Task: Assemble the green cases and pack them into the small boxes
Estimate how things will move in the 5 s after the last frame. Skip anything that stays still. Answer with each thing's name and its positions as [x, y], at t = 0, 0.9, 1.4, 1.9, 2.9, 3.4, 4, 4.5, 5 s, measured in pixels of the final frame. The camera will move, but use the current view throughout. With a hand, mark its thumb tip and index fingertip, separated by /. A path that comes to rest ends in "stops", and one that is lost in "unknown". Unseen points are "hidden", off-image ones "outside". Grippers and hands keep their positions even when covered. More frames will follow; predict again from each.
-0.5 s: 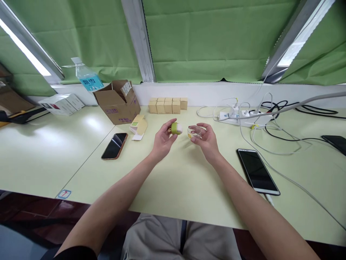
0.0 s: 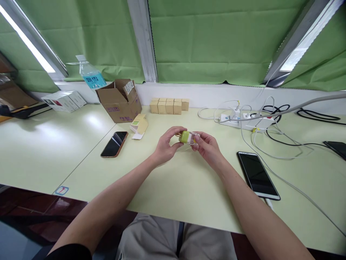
green case: [186, 137] [193, 137] [195, 135] [195, 138] [196, 141] stops
small tan cardboard box: [139, 126] [139, 126] [140, 119] [154, 118] [192, 123] [188, 130] [190, 131] [184, 136] [185, 135]
left hand: [183, 143]/[187, 131] [187, 146]/[194, 135] [145, 124]/[135, 113] [153, 129]/[151, 117] [181, 140]/[186, 129] [181, 141]/[186, 133] [186, 146]/[186, 129] [182, 141]/[179, 133] [182, 139]/[179, 132]
right hand: [194, 135]/[191, 135] [193, 138]/[193, 132] [193, 136]/[197, 131] [191, 143]/[197, 138] [190, 143]/[191, 129] [191, 142]/[189, 132] [190, 141]/[192, 128] [187, 144]/[188, 132] [184, 146]/[187, 131]

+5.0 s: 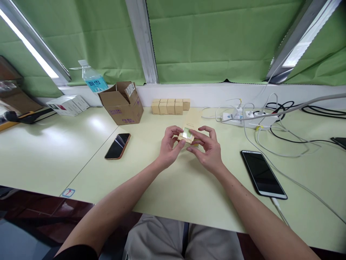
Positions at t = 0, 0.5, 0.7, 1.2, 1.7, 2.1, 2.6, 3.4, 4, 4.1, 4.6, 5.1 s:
green case: [199, 141] [199, 141] [199, 141] [199, 141] [196, 139] [199, 138] [198, 141] [198, 127] [196, 142] [196, 143] [194, 147] [191, 148]
clear plastic cap: hidden hidden hidden hidden [195, 144] [195, 145] [196, 147] [190, 127] hidden hidden hidden hidden
small tan cardboard box: [188, 135] [188, 134] [188, 134] [185, 124] [176, 140] [182, 145] [182, 146] [188, 150] [191, 152] [191, 153] [190, 150] [190, 148]
left hand: [185, 140]/[181, 132] [186, 139]/[183, 130] [186, 139]/[183, 130] [184, 139]/[177, 121] [174, 147]/[174, 133] [183, 157]/[177, 140] [179, 150]/[180, 136] [187, 144]/[189, 139] [195, 152]/[195, 142] [195, 154]/[196, 139] [196, 159]/[196, 135] [193, 155]/[194, 135]
right hand: [187, 147]/[189, 131] [190, 142]/[190, 132] [190, 142]/[189, 133] [188, 147]/[184, 137] [199, 146]/[202, 131] [195, 146]/[199, 130] [195, 148]/[198, 131] [194, 133]/[198, 116] [199, 148]/[195, 141] [199, 149]/[196, 144] [200, 152]/[190, 145] [200, 148]/[190, 142]

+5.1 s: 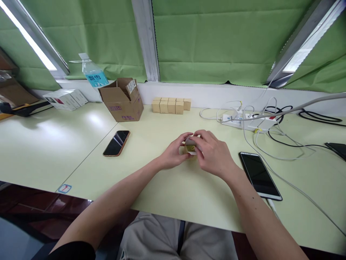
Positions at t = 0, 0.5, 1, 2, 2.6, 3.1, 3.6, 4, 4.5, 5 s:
small tan cardboard box: [190, 148] [191, 149] [190, 148] [186, 147] [188, 144] [190, 137] [187, 108] stops
left hand: [193, 155]/[194, 135] [192, 147]/[191, 142] [193, 149]/[190, 144] [191, 154]/[187, 141] [188, 155]/[188, 137] [184, 140]/[185, 137] [189, 117]/[192, 110] [190, 122]/[193, 118] [192, 114]/[194, 110] [192, 121]/[196, 117]
right hand: [200, 148]/[191, 142] [201, 140]/[200, 130] [194, 145]/[191, 138] [191, 150]/[183, 141] [198, 142]/[195, 142] [194, 147]/[189, 147] [192, 148]/[190, 150] stops

